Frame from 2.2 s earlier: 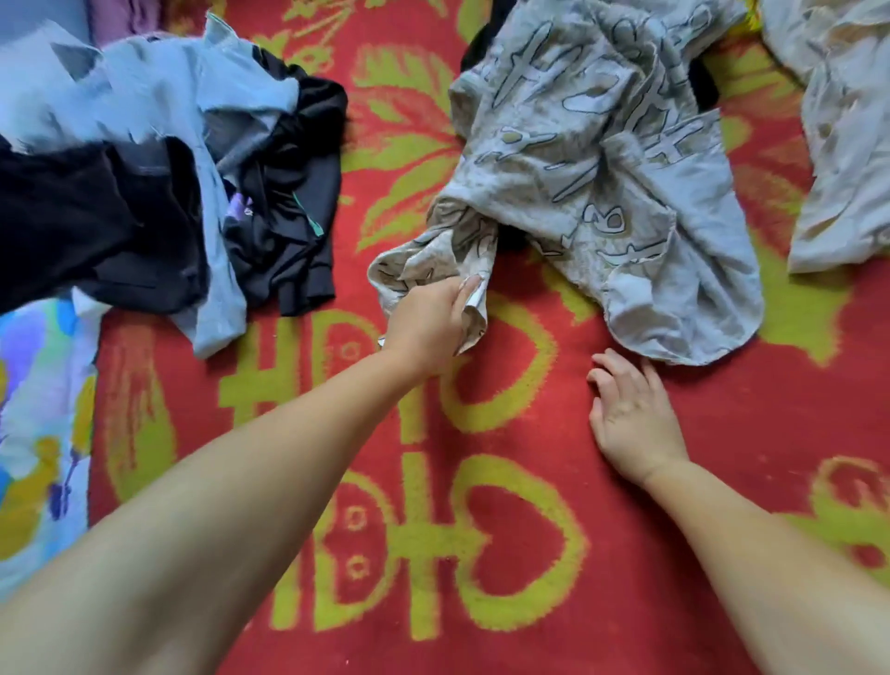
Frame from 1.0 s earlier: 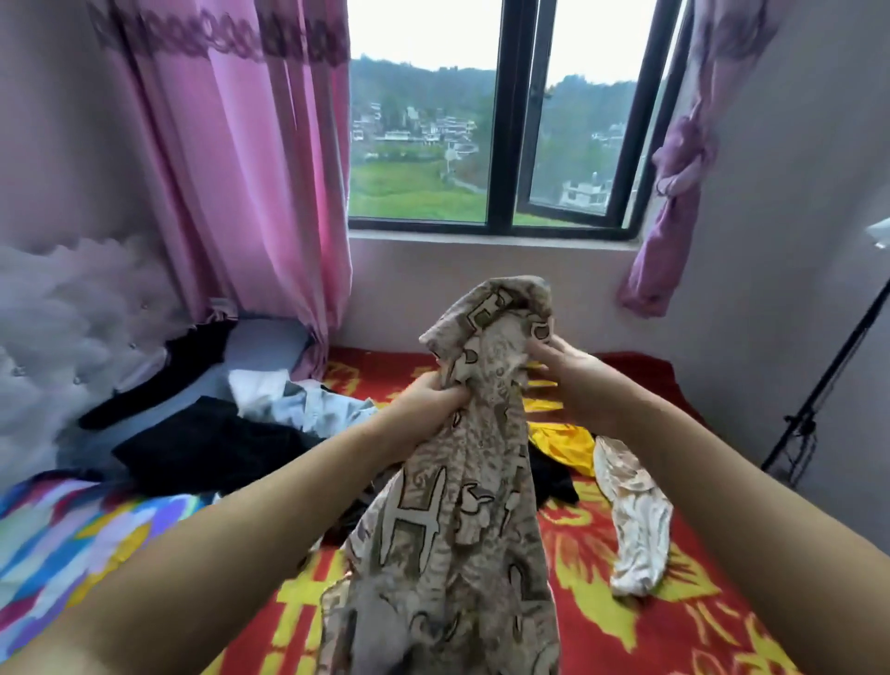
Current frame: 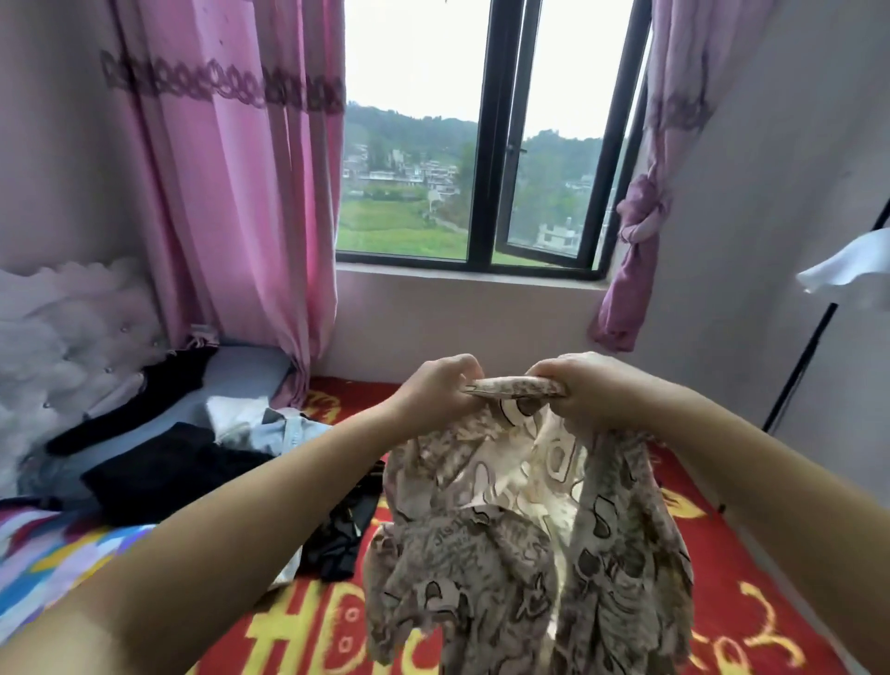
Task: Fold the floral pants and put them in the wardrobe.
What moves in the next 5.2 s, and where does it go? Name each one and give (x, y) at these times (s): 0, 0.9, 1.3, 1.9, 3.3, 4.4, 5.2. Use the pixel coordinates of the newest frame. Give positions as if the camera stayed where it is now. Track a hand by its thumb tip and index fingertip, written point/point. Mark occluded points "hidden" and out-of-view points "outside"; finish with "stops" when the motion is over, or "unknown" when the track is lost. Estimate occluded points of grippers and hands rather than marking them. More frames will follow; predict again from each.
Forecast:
beige letter-print garment: (528, 536) (482, 518) (498, 509) (503, 505) (488, 496) (427, 520) (456, 426)
left hand: (487, 395)/(481, 393) (504, 405)/(483, 378) (453, 360)/(424, 352) (450, 364)/(456, 354) (473, 339)/(475, 314) (334, 376)/(341, 375) (330, 446)/(346, 446)
right hand: (541, 401)/(520, 387) (523, 405)/(537, 410) (583, 426)/(592, 439) (579, 364)/(572, 362) (498, 367)/(478, 326) (550, 505)/(566, 504) (565, 427)/(555, 415)

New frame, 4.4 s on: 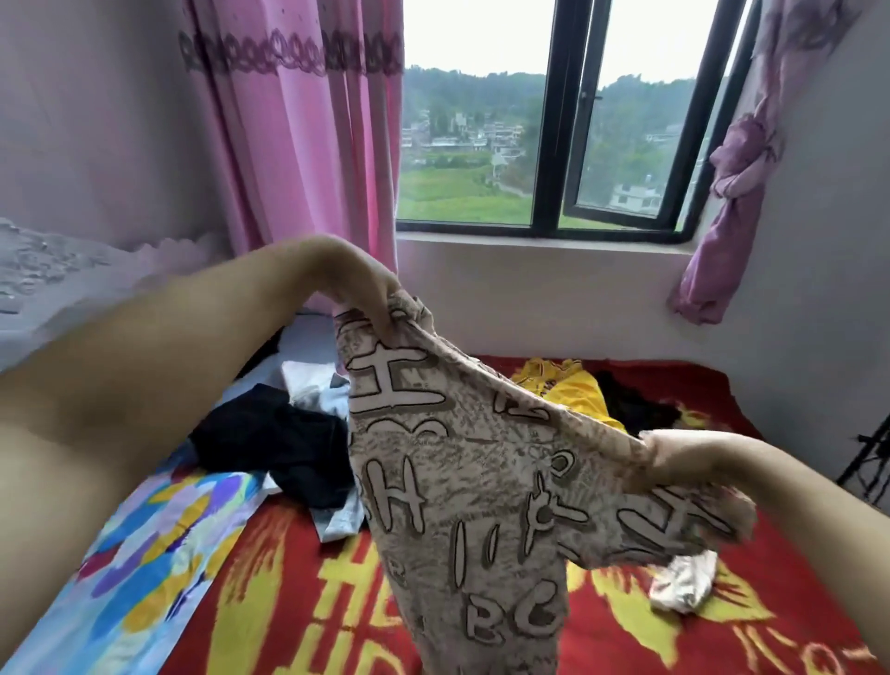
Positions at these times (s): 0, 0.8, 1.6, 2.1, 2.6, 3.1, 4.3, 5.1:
beige letter-print garment: (480, 494) (513, 400) (471, 619) (475, 634) (465, 604) (468, 622) (473, 603) (473, 605)
left hand: (387, 346)/(394, 344) (385, 414)/(401, 415) outside outside outside outside outside (426, 598)/(429, 581)
right hand: (614, 490)/(633, 489) (635, 407)/(623, 393) outside/(606, 674) outside (472, 669)/(466, 650) outside outside (513, 620)/(513, 602)

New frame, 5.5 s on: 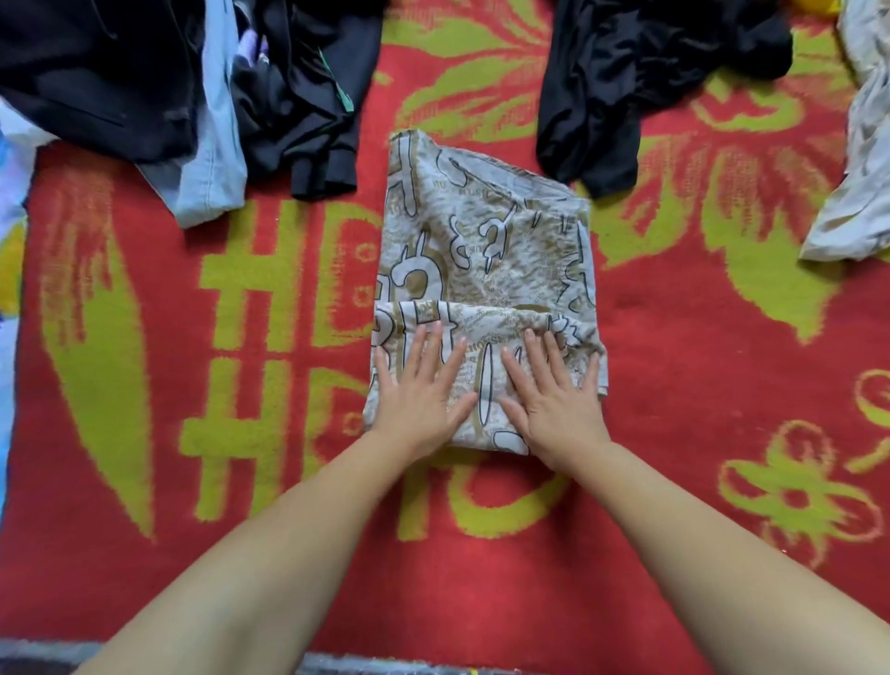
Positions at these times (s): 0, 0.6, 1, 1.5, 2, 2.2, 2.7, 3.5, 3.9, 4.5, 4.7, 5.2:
beige letter-print garment: (487, 299) (484, 294) (490, 412) (492, 373) (491, 373) (490, 369) (420, 382) outside hidden outside outside outside
left hand: (474, 389)/(460, 333) (410, 410)/(469, 351) (403, 436)/(422, 438) (467, 353)/(456, 302) (475, 441)/(447, 354) (432, 433)/(451, 356) (341, 430)/(357, 333) outside unknown
right hand: (501, 397)/(509, 345) (521, 407)/(481, 358) (553, 417)/(548, 435) (502, 370)/(507, 318) (502, 452)/(508, 365) (523, 412)/(498, 355) (494, 400)/(412, 330) outside unknown

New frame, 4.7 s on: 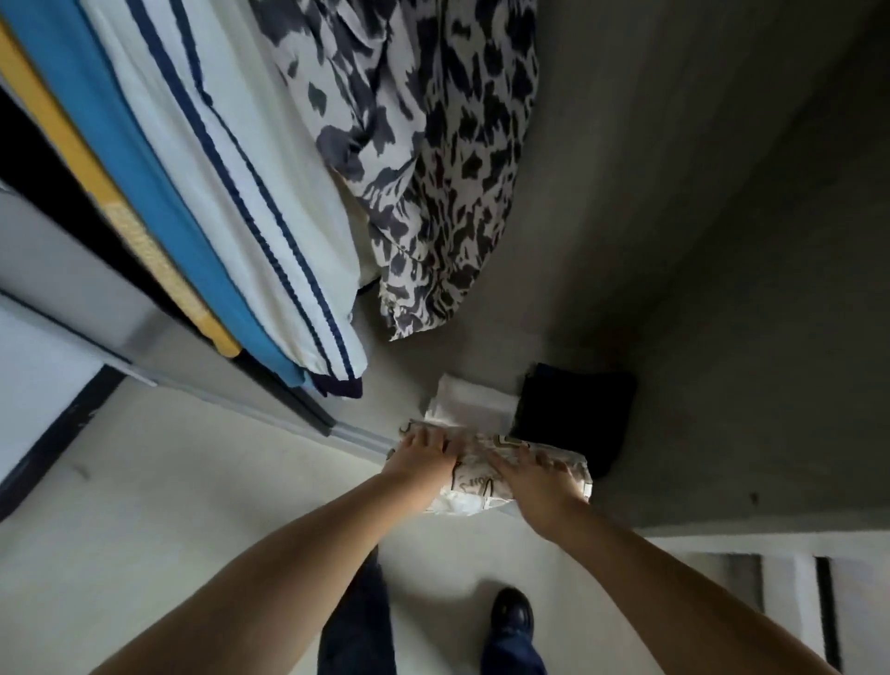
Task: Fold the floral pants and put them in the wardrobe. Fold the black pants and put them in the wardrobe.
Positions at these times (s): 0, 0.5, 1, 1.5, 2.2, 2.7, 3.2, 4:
beige letter-print garment: (484, 470) (439, 434) (467, 395) (473, 406) (461, 399) (454, 377) (454, 377) hidden
left hand: (423, 472)/(454, 423) (398, 429)/(429, 414) (448, 387)/(462, 370) (445, 412)/(467, 400) (442, 425)/(464, 408) (470, 393)/(461, 395) (494, 381)/(485, 377) unknown
right hand: (529, 485)/(487, 438) (464, 452)/(451, 424) (473, 407)/(477, 381) (479, 431)/(475, 407) (468, 427)/(467, 407) (488, 408)/(499, 418) (534, 417)/(549, 432) unknown

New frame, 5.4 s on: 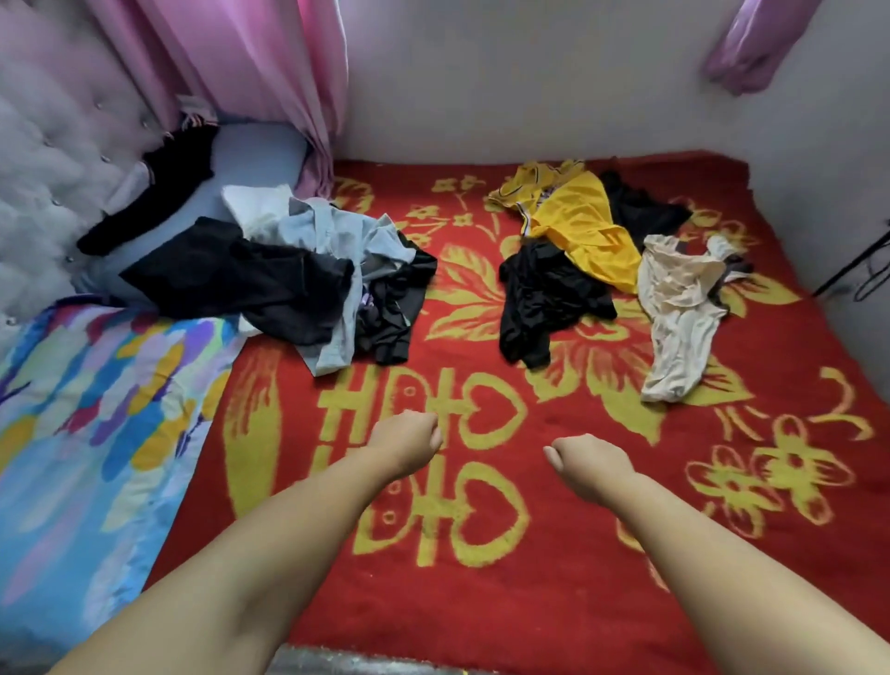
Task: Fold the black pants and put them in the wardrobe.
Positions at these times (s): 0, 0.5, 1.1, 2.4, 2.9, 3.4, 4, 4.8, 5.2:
black garment: (547, 295) (547, 295) (543, 303) (581, 248) (540, 239) (451, 246) (473, 281) (423, 224) (296, 262)
left hand: (436, 421)/(426, 434) (502, 423)/(499, 426) (528, 353)/(529, 353) (471, 193)/(476, 216) (602, 115)/(546, 73) outside (332, 94)/(303, 99) outside outside
right hand: (547, 442)/(564, 465) (574, 413)/(572, 409) (566, 436)/(566, 413) outside outside (510, 41)/(458, 118) outside (475, 149)/(467, 115) (365, 191)/(321, 144)

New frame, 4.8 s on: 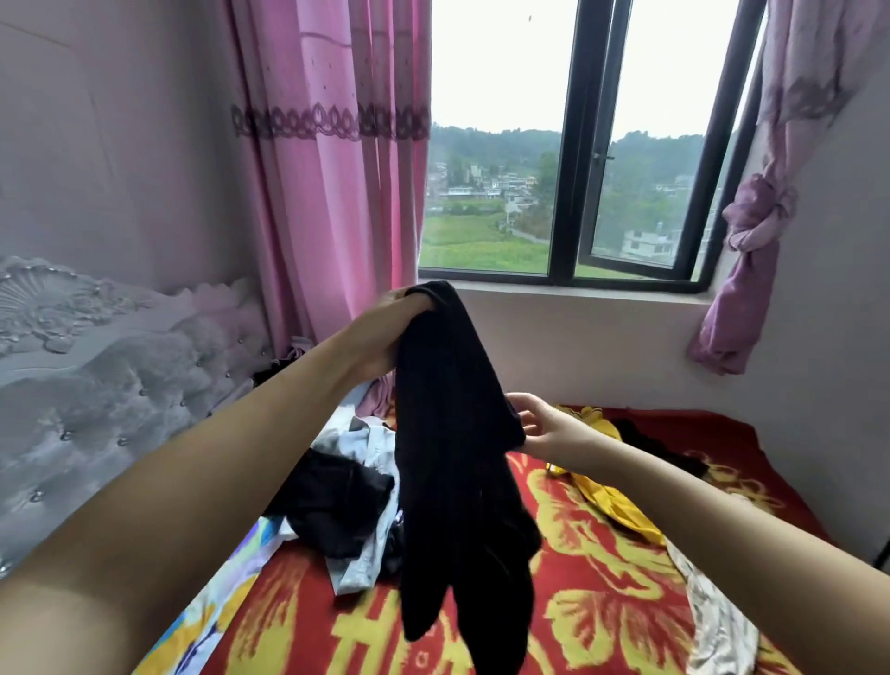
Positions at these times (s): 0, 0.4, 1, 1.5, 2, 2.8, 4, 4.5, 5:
black garment: (459, 466) (363, 488) (463, 517) (477, 495) (479, 506) (535, 501) (492, 469) (469, 430) (473, 434)
left hand: (441, 307)/(448, 313) (387, 298)/(391, 302) (480, 383)/(487, 332) (488, 344)/(485, 357) (390, 375)/(395, 382) (412, 328)/(422, 323) (508, 310)/(516, 324) (448, 265)/(455, 280) (409, 254)/(417, 266)
right hand: (496, 436)/(493, 413) (431, 460)/(410, 429) (442, 346)/(429, 345) (526, 472)/(520, 489) (604, 405)/(594, 410) (544, 348)/(555, 383) (514, 427)/(501, 410) (554, 466)/(559, 482) (571, 439)/(589, 460)

